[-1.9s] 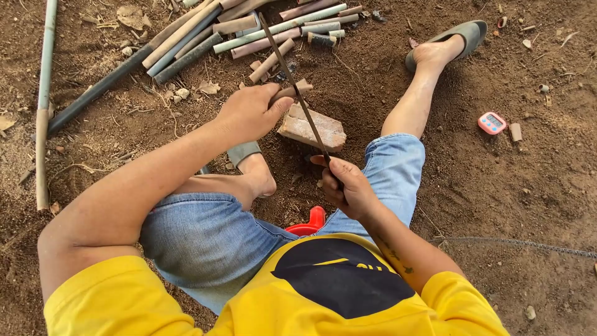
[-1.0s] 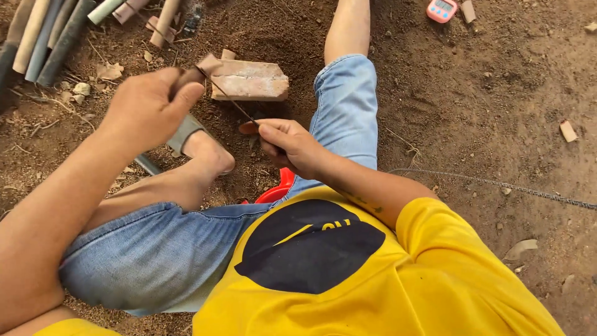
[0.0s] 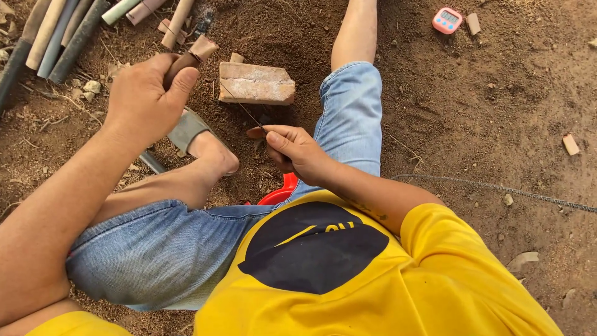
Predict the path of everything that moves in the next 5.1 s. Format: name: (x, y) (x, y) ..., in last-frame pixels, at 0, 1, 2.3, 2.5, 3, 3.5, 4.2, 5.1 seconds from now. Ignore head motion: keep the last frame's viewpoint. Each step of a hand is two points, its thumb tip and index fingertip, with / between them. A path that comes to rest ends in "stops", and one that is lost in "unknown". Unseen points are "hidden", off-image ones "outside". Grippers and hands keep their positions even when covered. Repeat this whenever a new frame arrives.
thin hand saw with black handle: (222, 87) (215, 61) (214, 64) (212, 66) (214, 64) (211, 68) (212, 59) (212, 80)
brown plastic pipe: (183, 65) (197, 72) (167, 41) (159, 42) (173, 49) (158, 48) (194, 66) (172, 61)
left hand: (194, 68)/(183, 77) (207, 66)/(204, 90) (180, 49)/(175, 28) (169, 51)/(171, 52) (183, 60)/(183, 64) (165, 55)/(167, 59) (202, 81)/(199, 85) (186, 73)/(173, 79)
right hand: (270, 134)/(255, 126) (278, 123)/(259, 119) (280, 136)/(265, 124) (282, 135)/(264, 125) (279, 129)/(260, 120) (280, 133)/(261, 126) (274, 124)/(254, 117) (272, 139)/(254, 134)

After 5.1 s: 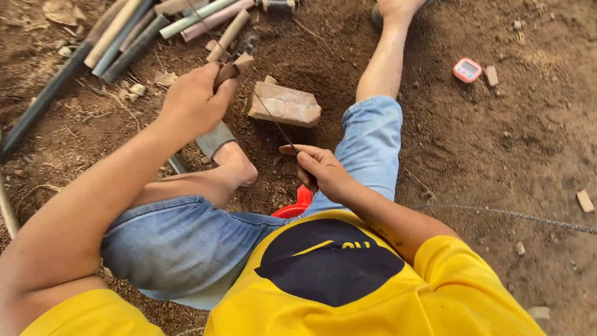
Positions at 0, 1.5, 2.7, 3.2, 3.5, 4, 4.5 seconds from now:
thin hand saw with black handle: (255, 94) (251, 83) (256, 86) (254, 86) (251, 87) (254, 81) (255, 82)
brown plastic pipe: (225, 74) (225, 68) (229, 71) (226, 72) (213, 62) (242, 87) (228, 70)
left hand: (236, 85)/(221, 89) (232, 77)/(222, 83) (237, 82)/(236, 86) (235, 83)/(231, 83) (227, 76)/(223, 78) (248, 96)/(240, 106) (238, 79)/(232, 82)
right hand: (300, 153)/(282, 147) (303, 150)/(285, 144) (301, 140)/(281, 134) (299, 145)/(281, 140) (300, 146)/(282, 140) (300, 141)/(283, 135) (304, 138)/(296, 116)

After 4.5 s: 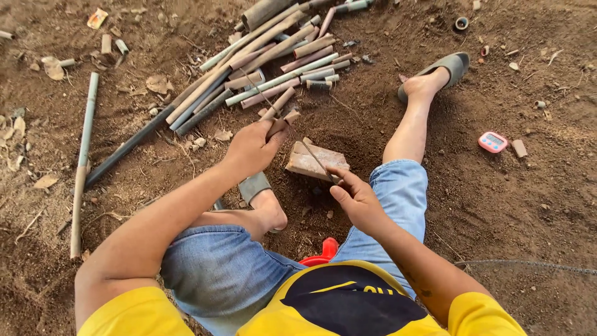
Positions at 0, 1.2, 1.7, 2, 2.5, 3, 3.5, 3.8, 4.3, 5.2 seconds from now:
thin hand saw with black handle: (298, 136) hidden hidden hidden (311, 140) (319, 130) (301, 131) (300, 130) (293, 126) (296, 130)
brown plastic pipe: (278, 126) (287, 122) (288, 128) (285, 129) (277, 110) (283, 122) (276, 112) (281, 116) (273, 112) (264, 110)
left hand: (285, 133)/(279, 135) (290, 129)/(294, 125) (292, 130)/(294, 126) (292, 132)/(293, 132) (283, 115)/(281, 110) (286, 124)/(282, 142) (282, 106)/(283, 124) (286, 117)/(284, 135) (278, 113)/(275, 123) (280, 112)/(269, 121)

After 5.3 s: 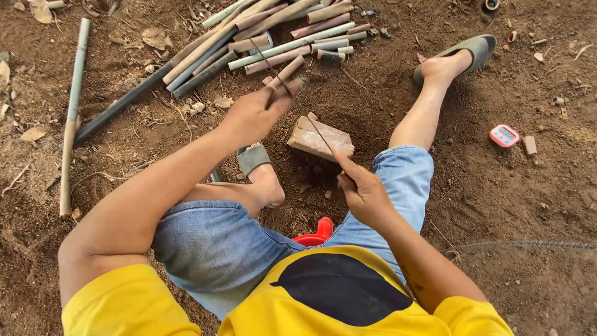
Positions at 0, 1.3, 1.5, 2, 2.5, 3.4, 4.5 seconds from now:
thin hand saw with black handle: (301, 109) (300, 116) (292, 106) (292, 108) (295, 113) (301, 113) (319, 133)
brown plastic pipe: (278, 93) (275, 99) (268, 92) (263, 85) (271, 90) (278, 88) (287, 104)
left hand: (294, 94)/(290, 111) (287, 105)/(278, 108) (278, 99)/(276, 104) (269, 88)/(271, 97) (276, 94)/(278, 104) (277, 86)/(280, 103) (303, 116)/(294, 108)
right hand: (342, 176)/(334, 149) (337, 178)/(332, 149) (331, 179)/(325, 153) (329, 183)/(325, 156) (335, 184)/(330, 157) (344, 192)/(339, 167) (342, 187)/(332, 177)

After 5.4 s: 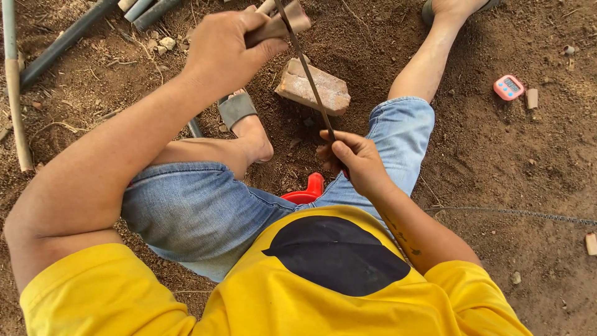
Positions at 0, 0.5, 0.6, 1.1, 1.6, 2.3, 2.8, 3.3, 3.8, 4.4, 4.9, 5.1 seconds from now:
thin hand saw with black handle: (306, 69) (304, 69) (307, 73) (304, 64) (298, 68) (298, 67) (292, 68) (295, 63) (295, 67) (296, 64) (283, 74) (269, 71)
brown plastic pipe: (269, 31) (274, 46) (284, 66) (278, 47) (274, 46) (279, 68) (271, 56) (271, 46) (272, 45) (269, 34) (236, 37) (222, 36)
left hand: (286, 44)/(277, 37) (287, 58)/(283, 55) (299, 79)/(284, 77) (293, 56)/(283, 57) (288, 52)/(274, 62) (287, 81)/(274, 78) (271, 69)/(259, 70) (283, 58)/(260, 61) (282, 55)/(260, 60) (281, 43)/(258, 36) (249, 44)/(229, 48) (239, 47)/(219, 38)
right hand: (334, 143)/(323, 135) (331, 144)/(320, 136) (331, 141)/(319, 133) (330, 139)/(318, 130) (325, 146)/(315, 136) (324, 142)/(313, 132) (320, 145)/(309, 136) (324, 142)/(313, 132) (324, 148)/(313, 135) (326, 149)/(316, 131) (330, 148)/(324, 117) (324, 149)/(317, 116)

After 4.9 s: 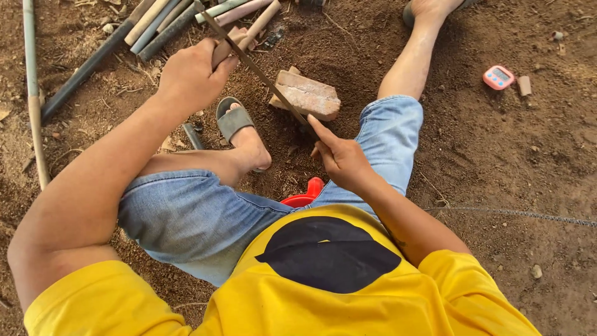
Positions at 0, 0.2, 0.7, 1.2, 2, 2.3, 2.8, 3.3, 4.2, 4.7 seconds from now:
thin hand saw with black handle: (268, 81) (254, 79) (254, 93) (314, 80) (306, 87) (307, 84) (304, 83) (299, 78) stops
brown plastic pipe: (222, 52) (209, 53) (167, 51) (275, 39) (242, 119) (254, 110) (275, 95) (295, 80) stops
left hand: (234, 57)/(218, 63) (223, 60)/(207, 55) (186, 60)/(168, 53) (287, 47)/(270, 36) (295, 86)/(293, 84) (294, 82)/(295, 85) (293, 90)/(290, 90) (289, 90)/(289, 89) (289, 88)/(290, 84) (292, 90)/(288, 82)
right hand: (319, 146)/(310, 117) (314, 147)/(302, 117) (319, 163)/(305, 135) (358, 166)/(354, 136) (336, 140)/(331, 114) (332, 126)/(326, 103) (329, 126)/(320, 101) (320, 119)/(315, 94) (321, 126)/(314, 100) (318, 120)/(313, 96)

